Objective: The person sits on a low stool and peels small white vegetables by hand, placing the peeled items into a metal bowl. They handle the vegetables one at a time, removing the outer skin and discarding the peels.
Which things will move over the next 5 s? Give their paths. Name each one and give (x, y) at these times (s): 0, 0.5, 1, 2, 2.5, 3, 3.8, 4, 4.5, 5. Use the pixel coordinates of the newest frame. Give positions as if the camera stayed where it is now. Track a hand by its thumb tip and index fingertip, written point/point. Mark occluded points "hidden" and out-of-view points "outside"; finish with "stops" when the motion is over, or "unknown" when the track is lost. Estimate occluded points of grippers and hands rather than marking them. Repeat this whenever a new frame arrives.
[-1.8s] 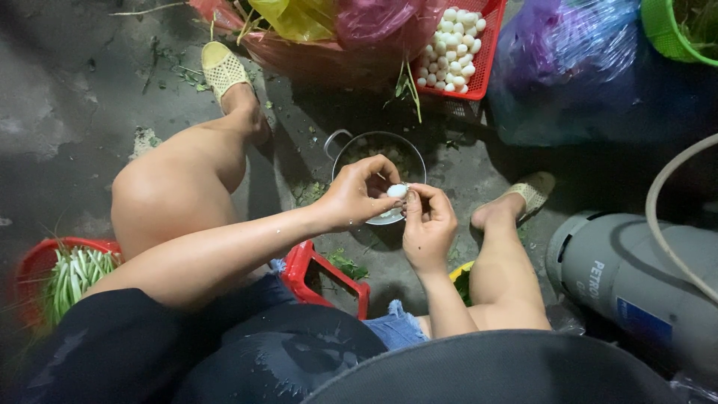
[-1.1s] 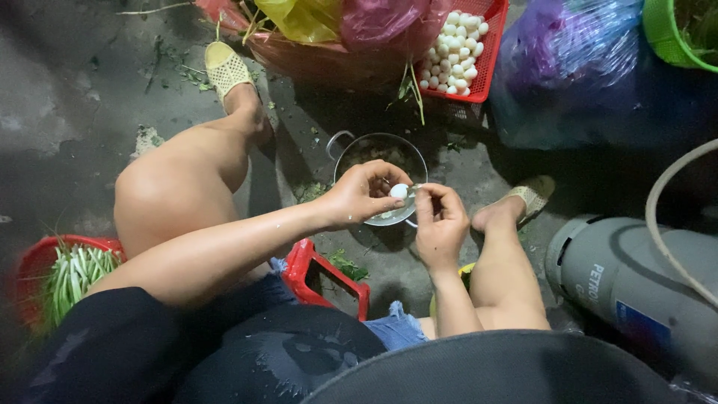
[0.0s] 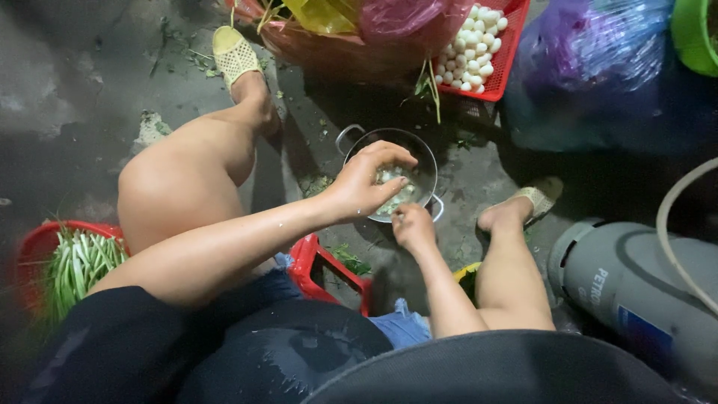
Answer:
left hand: (404, 183)/(416, 165) (388, 180)/(398, 163) (388, 184)/(394, 168) (408, 223)/(413, 210) stops
right hand: (393, 217)/(395, 212) (371, 212)/(372, 211) (386, 219)/(386, 220) (423, 208)/(419, 207) (417, 224)/(414, 222) (419, 222)/(424, 216) (424, 218)/(422, 220) (414, 220)/(419, 216) (432, 215)/(429, 215) (426, 217)/(422, 215)

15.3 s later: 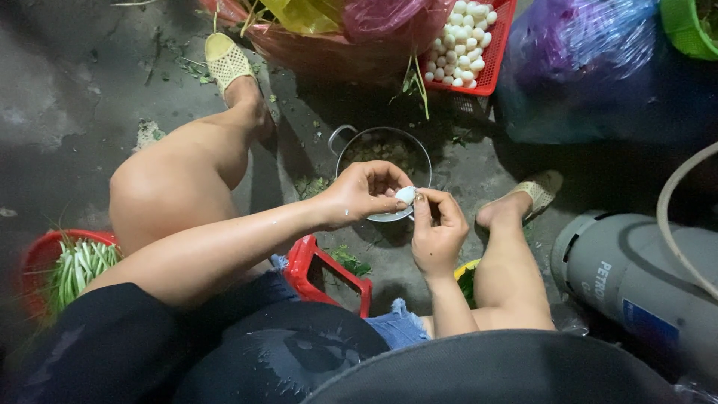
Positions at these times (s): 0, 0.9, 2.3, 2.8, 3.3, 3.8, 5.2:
left hand: (408, 207)/(410, 187) (408, 206)/(413, 188) (406, 201)/(415, 187) (407, 192)/(407, 178) (407, 191)/(410, 181) (405, 200)/(413, 178) (388, 166)/(395, 143)
right hand: (423, 193)/(417, 193) (423, 192)/(417, 194) (428, 195)/(417, 197) (405, 198)/(417, 189) (427, 195)/(421, 192) (449, 191)/(442, 188) (398, 205)/(397, 200)

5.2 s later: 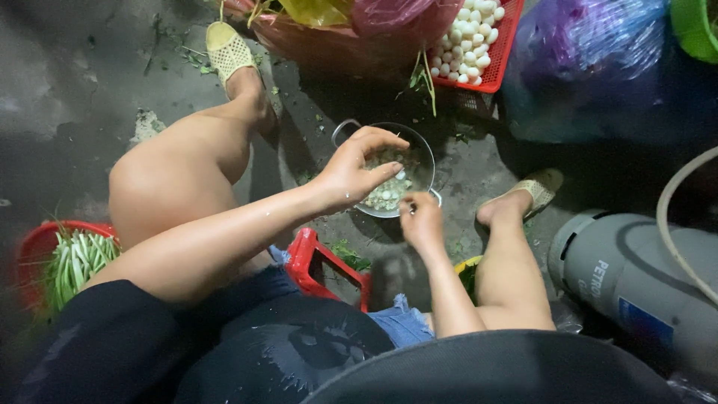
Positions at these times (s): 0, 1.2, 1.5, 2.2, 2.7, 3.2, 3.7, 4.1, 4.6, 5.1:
left hand: (399, 167)/(407, 144) (377, 176)/(377, 176) (378, 181)/(379, 176) (407, 221)/(412, 201) (402, 217)/(408, 197) (405, 214)/(411, 198) (401, 211)/(413, 191) (404, 215)/(411, 191) stops
right hand: (404, 204)/(403, 199) (362, 186)/(365, 186) (363, 178)/(368, 180) (421, 203)/(418, 201) (414, 208)/(410, 207) (416, 205)/(413, 204) (424, 203)/(421, 197) (418, 203)/(414, 201) stops

